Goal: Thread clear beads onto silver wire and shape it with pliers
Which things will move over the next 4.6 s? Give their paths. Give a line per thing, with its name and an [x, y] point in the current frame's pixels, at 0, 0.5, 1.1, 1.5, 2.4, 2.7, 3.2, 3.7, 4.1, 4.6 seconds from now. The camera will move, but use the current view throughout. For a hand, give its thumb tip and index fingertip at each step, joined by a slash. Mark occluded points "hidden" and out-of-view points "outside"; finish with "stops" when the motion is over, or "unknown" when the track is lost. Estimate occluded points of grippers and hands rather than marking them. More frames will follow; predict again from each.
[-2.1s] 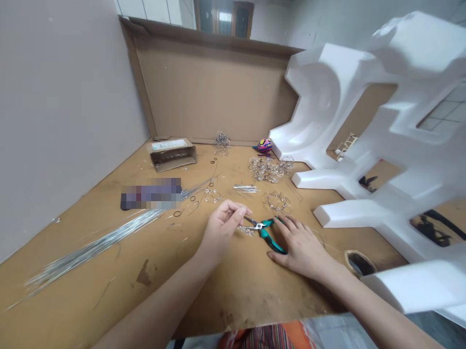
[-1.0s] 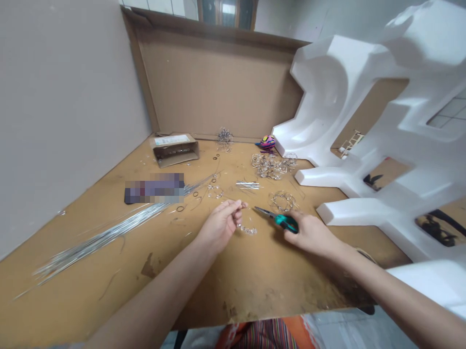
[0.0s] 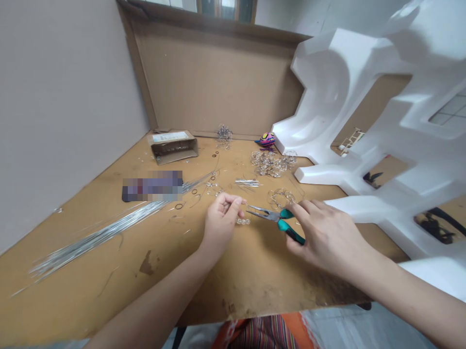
green-handled needle-nose pliers: [280, 219] [287, 217] [290, 228] [269, 231] [274, 234] stops
silver wire with clear beads: [242, 219] [244, 218] [248, 221] [249, 222] [253, 214] [258, 213] [258, 213] [263, 215] stops
left hand: [242, 200]/[242, 204] [239, 198]/[240, 203] [244, 199]/[243, 205] [243, 199]/[242, 205] [248, 202]/[246, 207] [252, 203]/[253, 209] [253, 205]/[252, 211] [258, 211]/[257, 213] stops
right hand: [293, 230]/[293, 221] [296, 232]/[295, 220] [299, 241]/[294, 229] [276, 242]/[272, 227] [267, 215]/[261, 215] [270, 214]/[265, 216] [265, 219]/[262, 221] [273, 221]/[269, 225] [273, 222]/[270, 221] [275, 219]/[271, 216]

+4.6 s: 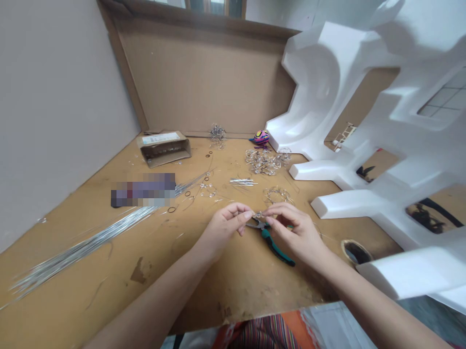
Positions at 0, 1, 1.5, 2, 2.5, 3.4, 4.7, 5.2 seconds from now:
green-handled needle-nose pliers: [267, 234] [300, 224] [287, 225] [287, 225] [284, 223] [299, 206] [264, 229] [264, 229]
silver wire with clear beads: [257, 215] [253, 209] [250, 203] [249, 204] [248, 205] [249, 207] stops
left hand: [251, 212]/[252, 215] [246, 206]/[246, 210] [246, 207]/[245, 210] [246, 208]/[245, 211] [245, 209]/[245, 212] [241, 203]/[239, 208] [242, 204]/[241, 211] [245, 205]/[243, 211]
right hand: [269, 219]/[264, 216] [318, 241]/[302, 230] [306, 244]/[296, 234] [305, 243]/[297, 234] [300, 235]/[296, 224] [316, 223]/[308, 218] [256, 208]/[252, 212] [254, 212]/[253, 216]

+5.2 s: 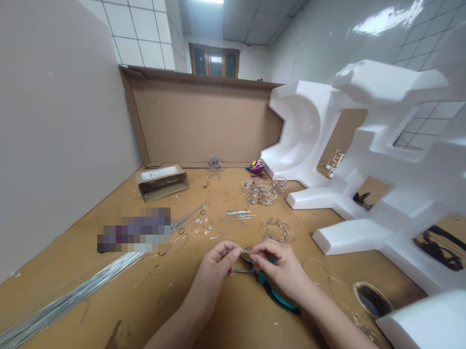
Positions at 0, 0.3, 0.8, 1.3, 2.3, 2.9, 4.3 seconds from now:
green-handled needle-nose pliers: [264, 276] [264, 276] [264, 276] [264, 276] [264, 276] [264, 274] [277, 266]
right hand: [252, 255]/[251, 260] [253, 255]/[253, 257] [251, 259]/[252, 262] [251, 260]/[251, 262] [270, 285]/[266, 257] [289, 290]/[277, 271] [297, 271]/[298, 261]

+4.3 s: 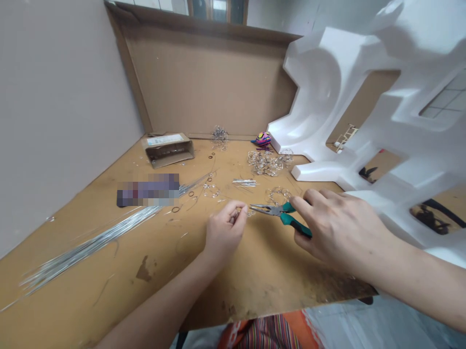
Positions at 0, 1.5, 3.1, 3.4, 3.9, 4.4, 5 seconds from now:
green-handled needle-nose pliers: [284, 214] [278, 210] hidden [301, 212] [293, 217] [298, 213] [288, 205]
silver wire with clear beads: [249, 213] [250, 218] [263, 223] [259, 224] [258, 226] [256, 225] [253, 224]
left hand: [246, 210]/[247, 215] [246, 210]/[245, 217] [258, 218]/[258, 222] [256, 217]/[256, 220] [255, 218]/[256, 223] [253, 214]/[253, 218] [245, 204]/[244, 209]
right hand: [300, 223]/[302, 215] [300, 213]/[293, 209] unknown

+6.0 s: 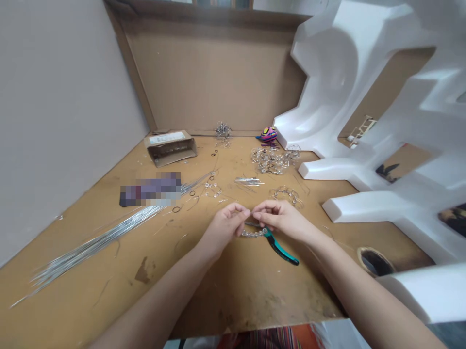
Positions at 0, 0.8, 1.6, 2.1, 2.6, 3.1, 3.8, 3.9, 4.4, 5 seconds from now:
silver wire with clear beads: [251, 232] [254, 225] [253, 224] [253, 229] [251, 226] [251, 231] [254, 220] [253, 224] [260, 214] [254, 208]
left hand: [251, 210]/[248, 218] [250, 208]/[258, 219] [246, 207]/[253, 220] [246, 207]/[253, 216] [241, 202]/[250, 210] [240, 203]/[247, 210] [246, 207]/[249, 208] [245, 207]/[249, 209] [256, 216]/[257, 213] [248, 210]/[248, 201]
right hand: [253, 216]/[253, 218] [266, 206]/[267, 215] [265, 214]/[265, 221] [263, 211]/[260, 218] [259, 211]/[252, 220] [262, 210]/[262, 221] [268, 202]/[267, 213] [264, 207]/[264, 218] [275, 197]/[271, 206] [273, 199]/[267, 209]

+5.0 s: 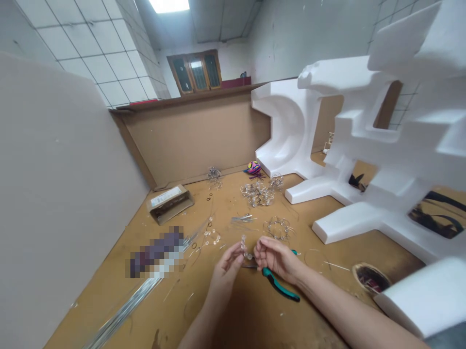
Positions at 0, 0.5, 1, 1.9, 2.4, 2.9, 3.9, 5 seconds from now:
silver wire with clear beads: [248, 253] [250, 257] [246, 266] [253, 260] [251, 271] [251, 271] [248, 259] [247, 260]
left hand: [243, 256]/[243, 245] [246, 257]/[245, 252] [241, 252]/[245, 260] [243, 255]/[249, 258] [241, 255]/[242, 262] [239, 255]/[243, 259] [242, 255]/[246, 253] [241, 252]/[249, 257]
right hand: [261, 241]/[259, 251] [262, 237]/[261, 260] [254, 243]/[253, 257] [254, 248]/[251, 241] [257, 252]/[254, 263] [259, 250]/[255, 257] [259, 245]/[257, 249] [254, 251]/[252, 251]

